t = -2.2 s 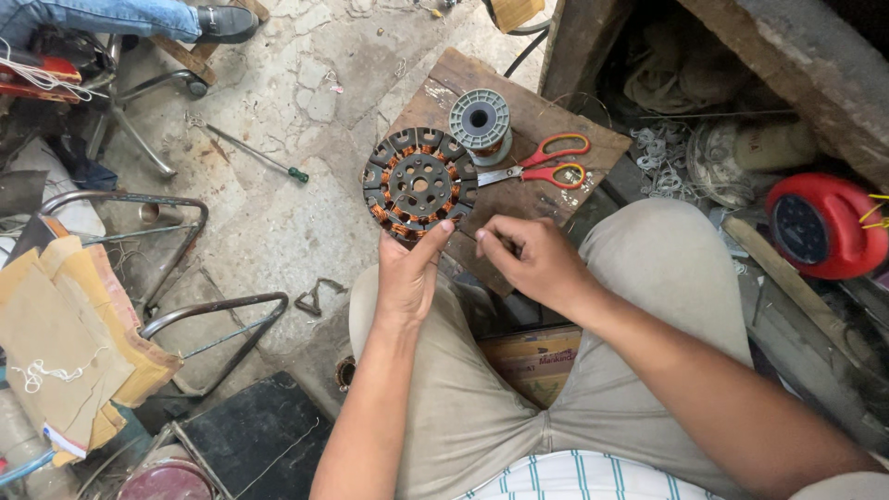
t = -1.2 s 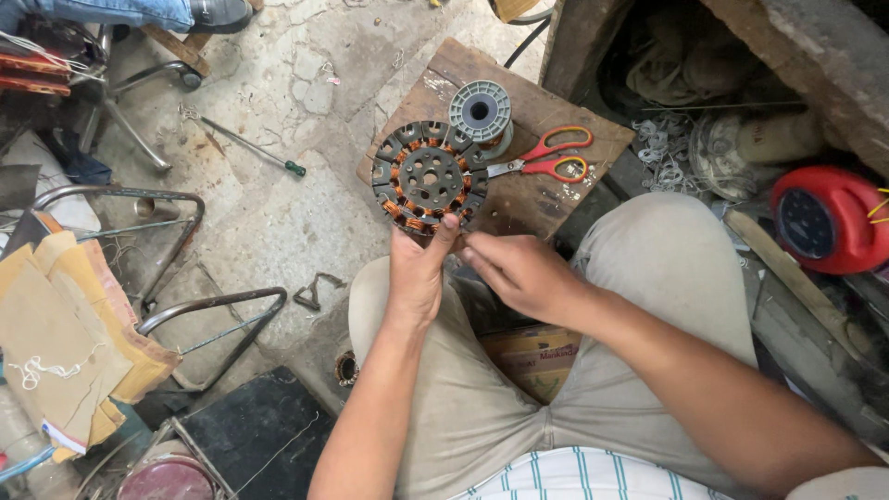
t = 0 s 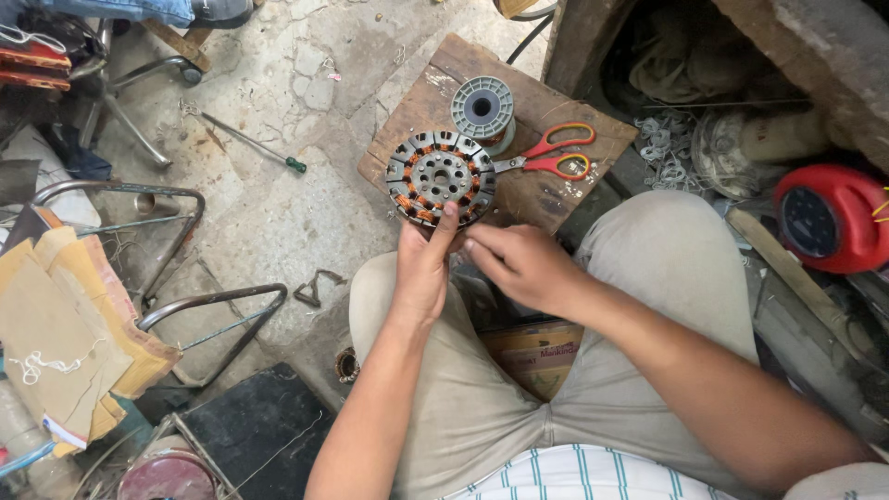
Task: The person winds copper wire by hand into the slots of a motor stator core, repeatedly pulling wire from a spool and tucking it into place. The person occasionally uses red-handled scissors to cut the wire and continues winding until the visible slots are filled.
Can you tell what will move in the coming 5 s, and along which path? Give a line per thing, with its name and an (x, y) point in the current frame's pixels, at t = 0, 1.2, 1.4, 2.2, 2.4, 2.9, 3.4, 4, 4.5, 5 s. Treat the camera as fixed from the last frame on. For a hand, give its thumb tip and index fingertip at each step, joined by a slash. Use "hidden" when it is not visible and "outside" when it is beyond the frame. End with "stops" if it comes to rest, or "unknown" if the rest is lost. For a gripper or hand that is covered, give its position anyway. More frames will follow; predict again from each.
thin copper wire strand: (463, 232) (483, 212) (480, 211) (476, 212) (472, 226) (482, 227) (469, 230) (485, 210) (461, 249) (454, 242)
left hand: (447, 211)/(448, 194) (446, 211)/(443, 187) (448, 212)/(440, 185) (450, 217)/(427, 181) (451, 219)/(426, 181) (462, 221)/(450, 191) (455, 215)/(439, 192) (472, 226)/(448, 194) (427, 205)/(431, 184) (433, 209)/(435, 192)
right hand: (468, 250)/(472, 250) (495, 217)/(491, 218) (496, 211)/(504, 205) (492, 216)/(499, 211) (482, 224)/(498, 228) (479, 233)/(483, 238) (471, 261)/(473, 256) (513, 199)/(487, 214) (487, 260)/(474, 264) (469, 268)/(458, 256)

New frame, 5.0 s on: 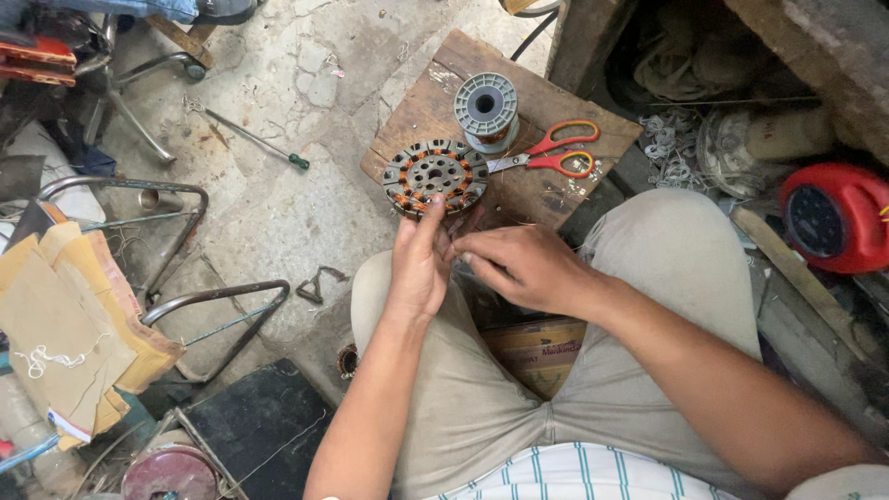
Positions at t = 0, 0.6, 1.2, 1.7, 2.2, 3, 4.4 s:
round motor stator with copper coils: (435, 176) (434, 175) (433, 175) (441, 175) (438, 177) (419, 202) (432, 258)
thin copper wire strand: (456, 237) (463, 228) (470, 214) (478, 208) (491, 196) (477, 267) (487, 303)
left hand: (435, 203)/(437, 187) (442, 201)/(442, 182) (440, 203)/(436, 178) (454, 209)/(449, 181) (450, 213)/(441, 184) (456, 249)/(430, 213) (463, 307)/(443, 268)
right hand: (471, 263)/(460, 251) (481, 238)/(469, 227) (481, 230)/(465, 223) (493, 207)/(480, 218) (493, 208)/(499, 176) (508, 268)/(495, 251) (529, 305)/(537, 260)

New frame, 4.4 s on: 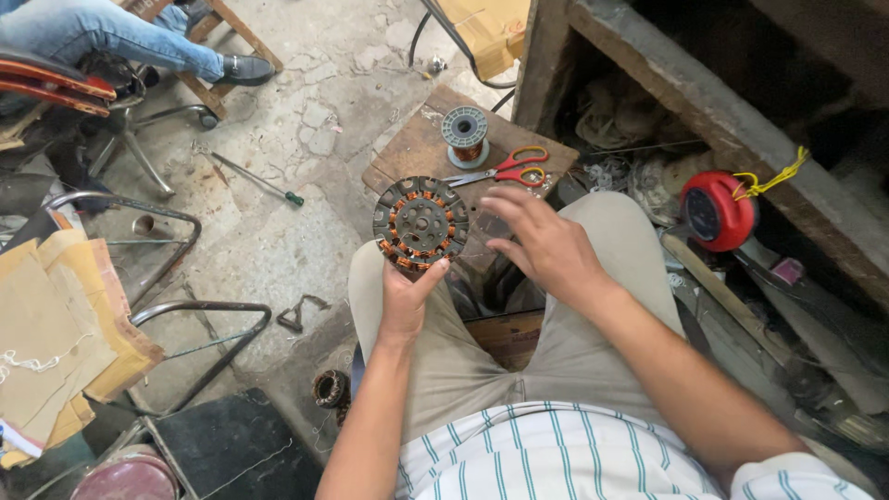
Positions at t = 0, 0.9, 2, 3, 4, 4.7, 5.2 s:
round motor stator with copper coils: (421, 224) (422, 222) (432, 217) (426, 156) (430, 154) (432, 155) (436, 158)
thin copper wire strand: (463, 261) (469, 256) (471, 253) (464, 191) (460, 197) stops
left hand: (444, 263)/(428, 234) (444, 259)/(429, 233) (454, 255)/(431, 227) (446, 182)/(436, 162) (450, 177)/(424, 159) (437, 171)/(435, 157) (450, 179)/(434, 160)
right hand: (493, 243)/(498, 209) (599, 60)/(607, 65) (481, 252)/(487, 250) (465, 205)/(470, 205) (470, 206)/(463, 205) (473, 207)/(461, 204) (471, 204)/(459, 211)

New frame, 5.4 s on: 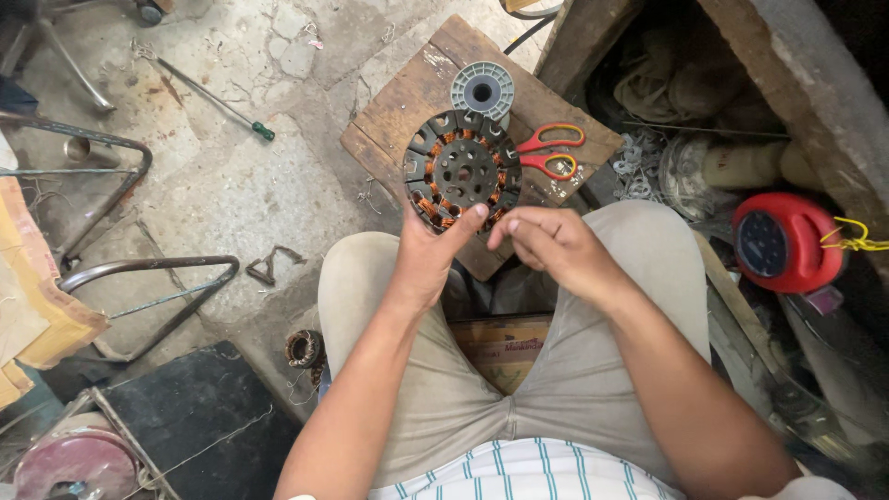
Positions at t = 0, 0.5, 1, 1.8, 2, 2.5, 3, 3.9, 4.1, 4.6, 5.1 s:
thin copper wire strand: (500, 219) (503, 207) (498, 212) (489, 229) (483, 229) (501, 214) (512, 200) (480, 231) (481, 231) (512, 205) (502, 210)
left hand: (481, 211)/(452, 168) (486, 221)/(457, 170) (480, 214)/(451, 172) (490, 214)/(469, 177) (476, 204)/(453, 171) (481, 211)/(454, 169) (491, 224)/(463, 176) (480, 210)/(464, 181) (474, 205)/(446, 172) (498, 223)/(467, 174) (486, 216)/(456, 172)
right hand: (512, 226)/(498, 248) (515, 206)/(518, 221) (506, 214)/(505, 224) (487, 251)/(490, 245) (489, 247)/(499, 249) (517, 215)/(501, 233) (523, 202)/(525, 214) (478, 248)/(481, 252) (494, 247)/(484, 236) (522, 205)/(513, 213) (512, 211)/(517, 213)

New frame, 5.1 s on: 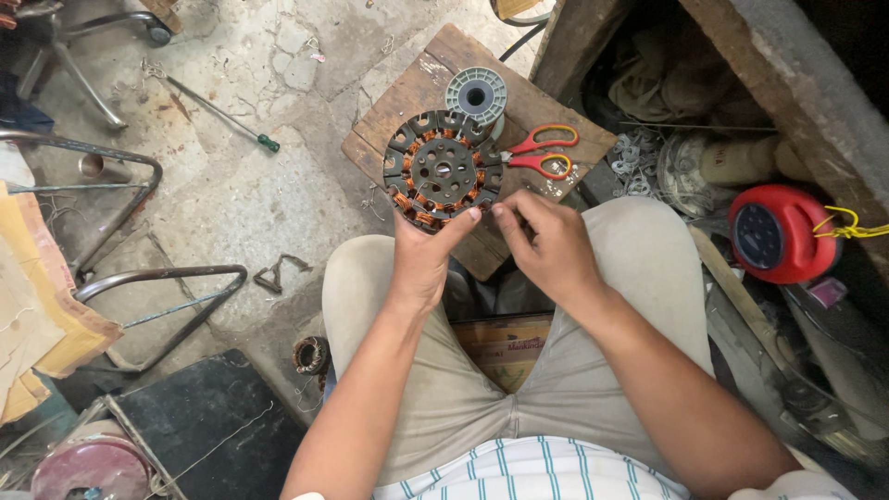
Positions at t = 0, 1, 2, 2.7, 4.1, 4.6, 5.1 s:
thin copper wire strand: (489, 208) (474, 231) (505, 210) (490, 207) (488, 209) (483, 218) (480, 238)
left hand: (474, 215)/(443, 173) (470, 210)/(433, 177) (468, 205)/(428, 162) (462, 212)/(426, 166) (466, 220)/(450, 175) (455, 207)/(437, 173) (482, 225)/(465, 186)
right hand: (498, 209)/(504, 211) (477, 252)/(475, 243) (524, 206)/(503, 226) (506, 210)/(504, 211) (499, 209)/(502, 205) (494, 220)/(492, 216) (474, 244)/(482, 250)

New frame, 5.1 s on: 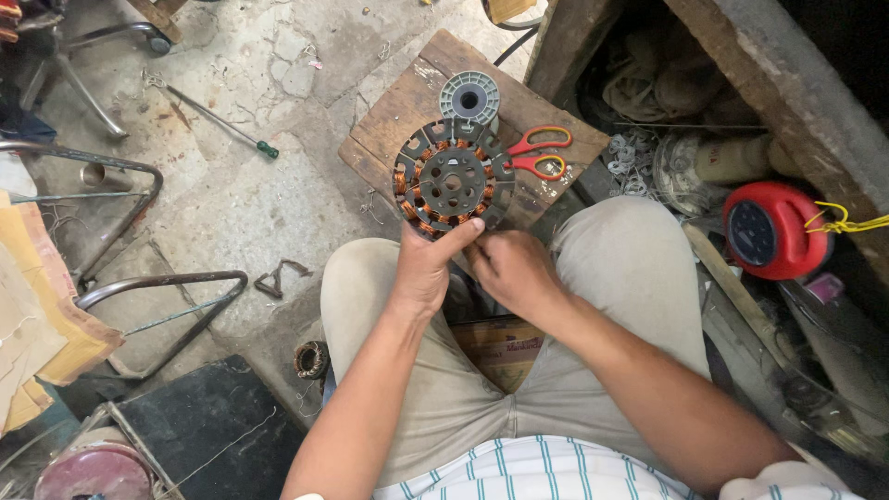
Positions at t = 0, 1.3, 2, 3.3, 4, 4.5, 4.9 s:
round motor stator with copper coils: (453, 179) (449, 182) (448, 178) (452, 178) (428, 176) (429, 177) (456, 179)
thin copper wire strand: (476, 240) (493, 209) (486, 224) (493, 210) (476, 220) (474, 228) (483, 233)
left hand: (477, 227)/(460, 189) (479, 225)/(461, 188) (473, 217)/(458, 184) (464, 215)/(453, 183) (453, 212)/(440, 185) (456, 214)/(440, 185) (478, 218)/(465, 187)
right hand: (470, 247)/(478, 252) (505, 204)/(498, 217) (484, 235)/(489, 238) (508, 205)/(497, 222) (486, 221)/(485, 222) (486, 230)/(487, 226) (479, 245)/(480, 246)

